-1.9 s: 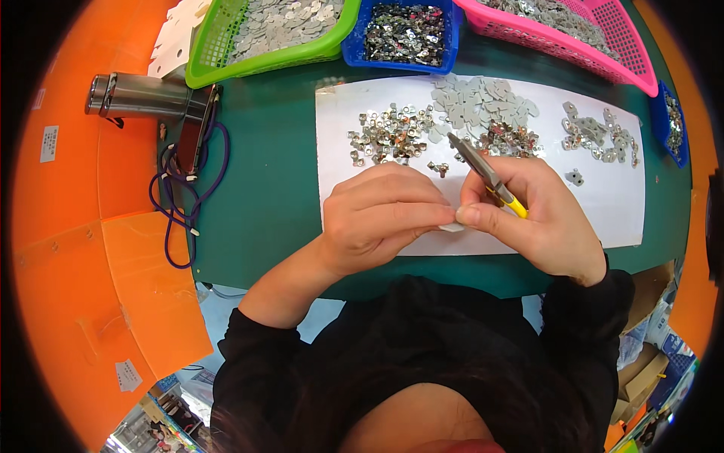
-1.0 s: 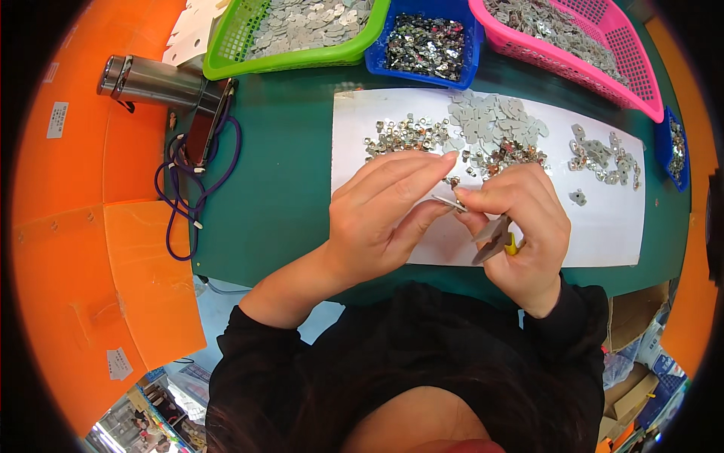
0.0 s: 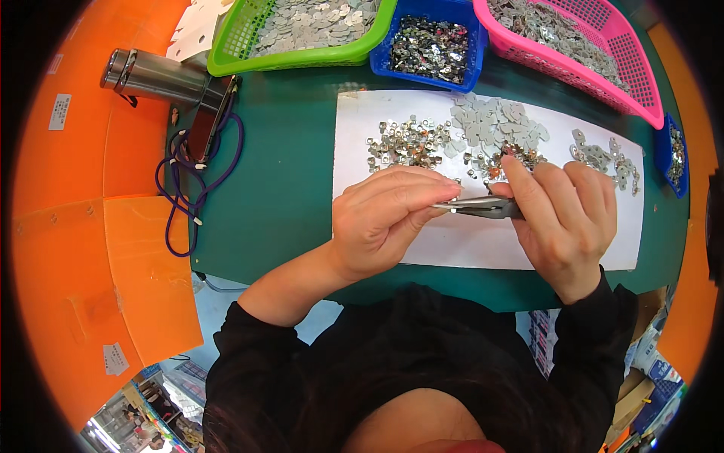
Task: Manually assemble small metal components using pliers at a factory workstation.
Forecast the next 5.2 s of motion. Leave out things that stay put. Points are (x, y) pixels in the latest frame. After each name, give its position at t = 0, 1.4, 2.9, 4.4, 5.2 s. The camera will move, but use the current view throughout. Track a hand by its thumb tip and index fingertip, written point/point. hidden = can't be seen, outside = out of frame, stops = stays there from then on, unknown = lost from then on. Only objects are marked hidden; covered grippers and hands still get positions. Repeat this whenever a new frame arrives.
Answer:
yellow-handled needle-nose pliers: (503, 207) (488, 226) (483, 202) (488, 196) (536, 205)
gray slotted disc: (445, 206) (441, 203) (435, 184) (439, 179) (410, 152)
left hand: (437, 200)/(450, 187) (436, 195)/(444, 192) (430, 181)/(427, 183) (430, 178)/(435, 183) (391, 133)/(403, 141)
right hand: (512, 187)/(517, 165) (490, 232)/(492, 253) (472, 217)/(487, 210) (474, 207)/(495, 200) (523, 208)/(528, 190)

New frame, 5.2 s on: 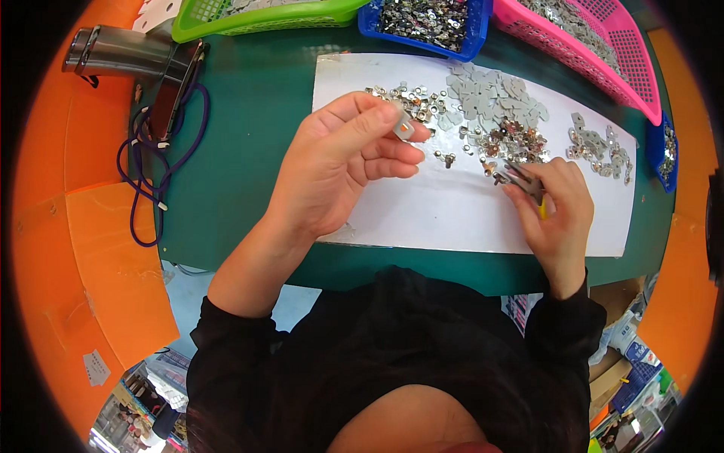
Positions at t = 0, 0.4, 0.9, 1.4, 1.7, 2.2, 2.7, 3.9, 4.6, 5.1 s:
yellow-handled needle-nose pliers: (532, 187) (525, 188) (509, 187) (515, 196) (509, 223) (513, 191) (510, 196) (493, 210) (484, 225) (473, 217)
gray slotted disc: (402, 123) (441, 158) (456, 188) (460, 199) (459, 208) (453, 180) (456, 195) (443, 194) (441, 201) (435, 197)
small metal contact clip: hidden hidden (465, 177) (471, 196) (470, 206) (462, 176) hidden hidden hidden hidden
left hand: (381, 100)/(393, 110) (432, 155)/(434, 145) (445, 186)/(450, 178) (448, 196)/(462, 174) (441, 204)/(466, 186) (430, 176)/(454, 160) (428, 188)/(460, 168) (430, 184)/(433, 189) (428, 184)/(428, 195) (421, 181)/(419, 196)
right hand: (518, 189)/(525, 171) (523, 191)/(523, 173) (486, 187)/(499, 173) (485, 202)/(494, 190) (492, 216)/(489, 198) (510, 196)/(520, 168) (517, 201)/(523, 161) (477, 223)/(490, 201) (494, 211)/(482, 272) (478, 220)/(481, 259)

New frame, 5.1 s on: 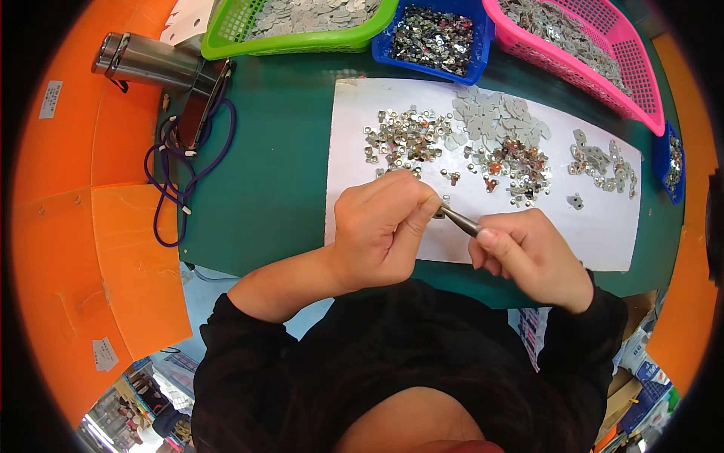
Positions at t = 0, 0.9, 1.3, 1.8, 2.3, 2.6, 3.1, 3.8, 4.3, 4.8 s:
yellow-handled needle-nose pliers: (474, 230) (492, 221) (493, 229) (494, 225) (495, 227) (496, 215) (526, 204) (514, 212) stops
gray slotted disc: (438, 211) (445, 211) (445, 218) (446, 215) (447, 218) (448, 203) (463, 210) (463, 194) stops
left hand: (426, 196)/(424, 210) (433, 193)/(428, 206) (436, 201)/(431, 214) (438, 197)/(432, 212) (439, 201)/(434, 213) (441, 196)/(437, 201) (446, 199)/(453, 205) (455, 197)/(472, 184) (457, 214)/(477, 173) (455, 215)/(475, 173)
right hand: (477, 232)/(482, 270) (485, 234)/(501, 233) (489, 242)/(512, 244) (493, 237)/(514, 241) (492, 240)/(520, 239) (489, 227)/(512, 219) (479, 213)/(478, 194) (483, 201)/(487, 194) (477, 205)/(486, 196) (488, 201)/(494, 194)

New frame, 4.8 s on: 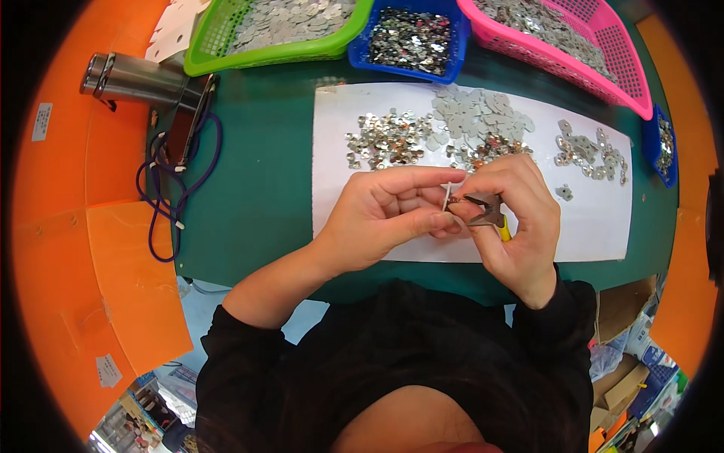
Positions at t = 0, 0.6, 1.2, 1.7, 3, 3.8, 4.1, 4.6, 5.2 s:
yellow-handled needle-nose pliers: (493, 212) (594, 167) (553, 190) (548, 198) (497, 195) (496, 193) (506, 197) (481, 260) (490, 198)
gray slotted disc: hidden hidden hidden hidden hidden (426, 164) (426, 170) (453, 218) (414, 167)
left hand: (438, 215)/(456, 172) (392, 151)/(411, 132) (381, 148)/(401, 134) (390, 154)/(408, 137) (449, 135)/(462, 113) (422, 159)/(437, 147) (430, 177)/(437, 146) (443, 225)/(451, 206) (407, 164)/(415, 148)
right hand: (471, 199)/(475, 192) (584, 166)/(593, 159) (550, 189)/(557, 176) (542, 190)/(551, 175) (498, 196)/(494, 178) (498, 196)/(487, 176) (506, 199)/(500, 180) (472, 230)/(481, 220) (494, 204)/(484, 179)

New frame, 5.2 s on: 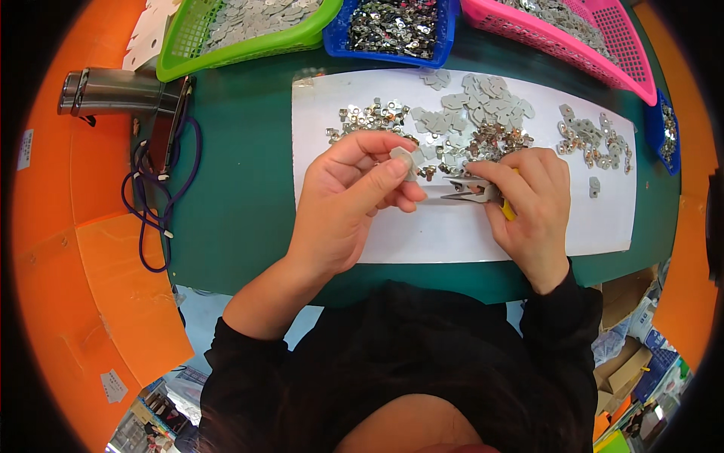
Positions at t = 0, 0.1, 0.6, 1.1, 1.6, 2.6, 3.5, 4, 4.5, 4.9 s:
yellow-handled needle-nose pliers: (490, 191) (486, 193) (500, 189) (505, 193) (504, 217) (495, 203) (487, 211) (495, 244) (483, 243) (469, 242)
gray slotted disc: (404, 163) (408, 164) (449, 207) (449, 212) (449, 220) (432, 193) (437, 202) (436, 213) (437, 223) (430, 228)
small metal contact clip: hidden hidden hidden (457, 195) (457, 215) (436, 186) hidden hidden hidden hidden
left hand: (396, 161)/(405, 141) (403, 162)/(410, 142) (441, 217)/(444, 174) (440, 216)/(448, 181) (432, 216)/(451, 202) (418, 201)/(424, 181) (419, 199)/(424, 201) (419, 203)/(420, 213) (429, 218)/(425, 223) (413, 212)/(415, 227)
right hand: (494, 197)/(483, 171) (499, 195)/(483, 171) (476, 193)/(490, 183) (476, 201)/(495, 187) (478, 224)/(489, 208) (483, 214)/(488, 181) (467, 225)/(484, 196) (490, 258)/(491, 271) (485, 232)/(483, 291) (469, 254)/(478, 291)

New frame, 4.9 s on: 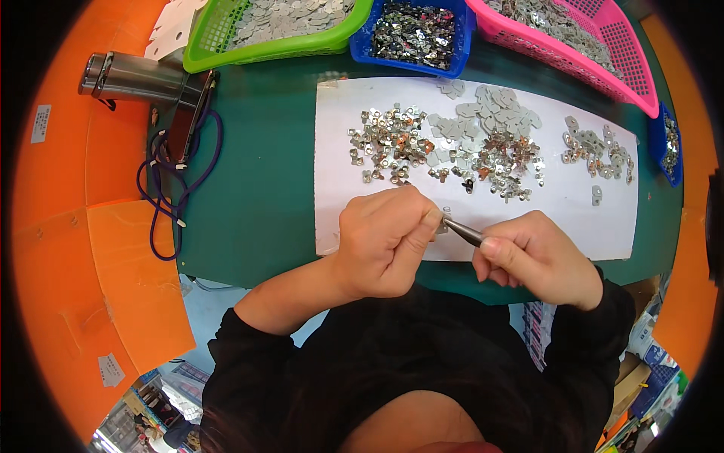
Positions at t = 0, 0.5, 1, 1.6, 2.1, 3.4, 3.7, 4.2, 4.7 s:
yellow-handled needle-nose pliers: (477, 239) (494, 229) (500, 236) (496, 231) (492, 209) (492, 169) (491, 215) (491, 212) (471, 238)
gray slotted disc: (441, 224) (446, 218) (450, 236) (448, 225) (348, 156) (434, 198) (443, 243) (431, 250) (429, 267)
small metal contact clip: hidden hidden hidden hidden hidden (450, 195) (453, 236) (442, 243) (433, 264)
left hand: (427, 208)/(427, 223) (435, 202)/(430, 221) (445, 223)/(436, 234) (440, 213)/(436, 227) (343, 153)/(348, 171) (412, 189)/(428, 193) (442, 248)/(443, 234) (435, 254)/(437, 236) (423, 253)/(424, 242)
right hand: (478, 249)/(484, 288) (496, 241)/(509, 247) (500, 249)/(520, 254) (491, 249)/(519, 247) (494, 217)/(487, 199) (447, 197)/(450, 192) (455, 234)/(467, 223) (451, 238)/(469, 225) (449, 261)/(460, 235)

